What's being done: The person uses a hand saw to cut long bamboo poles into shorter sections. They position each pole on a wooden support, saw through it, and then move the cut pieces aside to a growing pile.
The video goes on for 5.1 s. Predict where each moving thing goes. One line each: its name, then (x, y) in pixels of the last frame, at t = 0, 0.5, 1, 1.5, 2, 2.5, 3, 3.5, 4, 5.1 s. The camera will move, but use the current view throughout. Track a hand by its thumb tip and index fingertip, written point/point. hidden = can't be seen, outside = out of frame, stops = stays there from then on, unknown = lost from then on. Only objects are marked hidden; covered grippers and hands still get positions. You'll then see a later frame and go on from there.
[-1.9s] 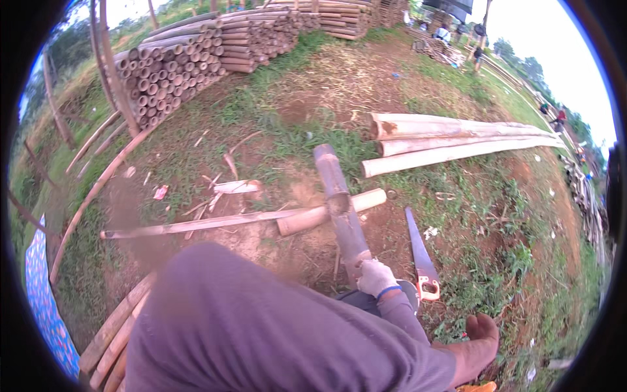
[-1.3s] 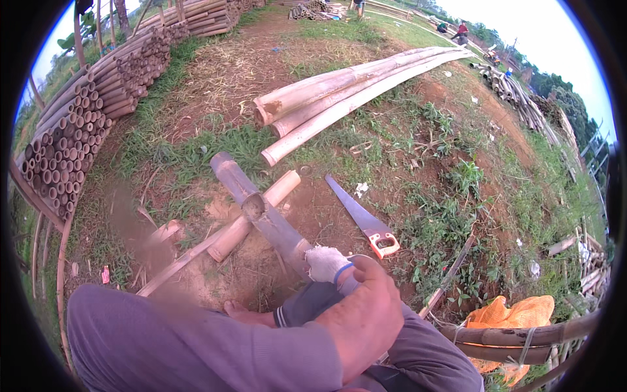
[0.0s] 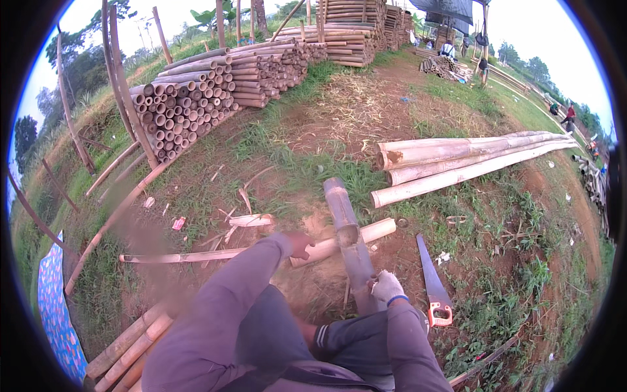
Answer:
long pale bamboo pole: (475, 171) (475, 171) (475, 171) (475, 171) (475, 171) (475, 171) (453, 172) (465, 172) (482, 187) (447, 239)
left hand: (306, 259)/(312, 244) (307, 259)/(313, 243) (303, 258)/(310, 243) (299, 257)/(306, 243) (322, 242)/(325, 230) (365, 216)/(366, 195) (373, 211)/(366, 190) (384, 205)/(381, 184) (403, 230)/(396, 211) (251, 291)/(272, 295)
right hand: (368, 284)/(374, 278) (371, 284)/(375, 278) (368, 286)/(372, 282) (364, 286)/(367, 283) (353, 278)/(357, 274) (349, 266)/(351, 271) (337, 276)/(339, 272) (339, 273)/(342, 268) (339, 273)/(341, 271) (481, 253)/(453, 230)

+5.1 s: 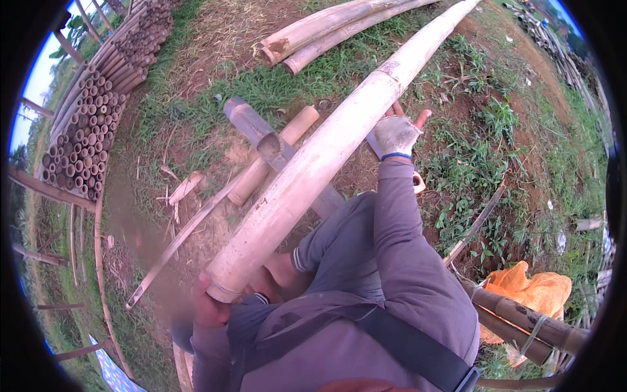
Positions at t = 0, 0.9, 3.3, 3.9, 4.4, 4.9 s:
long pale bamboo pole: (362, 110) (112, 235) (149, 253) (135, 266) (158, 209) (196, 184)
thin split bamboo strip: (184, 235) hidden (157, 269) (157, 275) (164, 261) (179, 242)
left hand: (198, 270)/(223, 257) (174, 263)/(153, 233) (173, 264)/(166, 253) (171, 276)/(161, 270) (178, 272)/(166, 267) (197, 247)/(183, 244)
right hand: (424, 109)/(381, 92) (199, 198)/(204, 199) (224, 200)/(217, 190) (205, 220)/(200, 209) (208, 221)/(203, 209) (238, 184)/(228, 174)

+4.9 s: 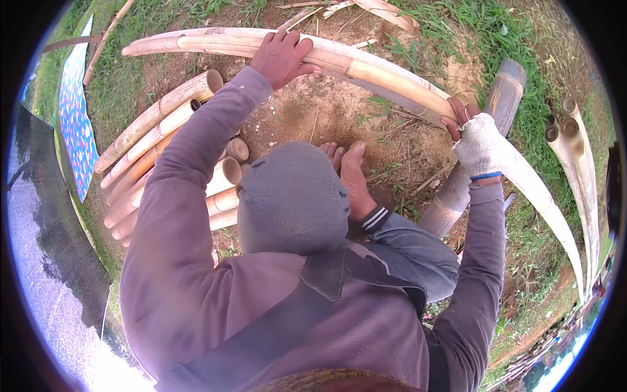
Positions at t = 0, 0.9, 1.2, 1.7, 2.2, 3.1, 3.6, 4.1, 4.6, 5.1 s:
long pale bamboo pole: (480, 132) (527, 184) (527, 181) (524, 176) (518, 164) (504, 155) (511, 162) (503, 154) stops
thin split bamboo strip: (318, 57) (365, 68) (368, 65) (362, 64) (360, 65) (353, 64) (352, 63) (348, 60) stops
hand saw with orange handle: (509, 202) (509, 202) (509, 202) (492, 267) (497, 262) (521, 314) (513, 249) (500, 229) (501, 203) (498, 218)
left hand: (314, 70)/(304, 46) (412, 118)/(444, 89) (427, 122)/(452, 94) (427, 119)/(453, 91) (428, 120)/(454, 93) (437, 126)/(458, 102) stops
right hand: (443, 120)/(450, 99) (452, 141)/(476, 125) (467, 244)/(470, 247) (439, 256)/(441, 257) (447, 253)/(458, 254) (467, 297)/(468, 295) (462, 241)/(477, 237) (450, 229)/(471, 227) (458, 213)/(477, 210) (449, 225)/(465, 222)

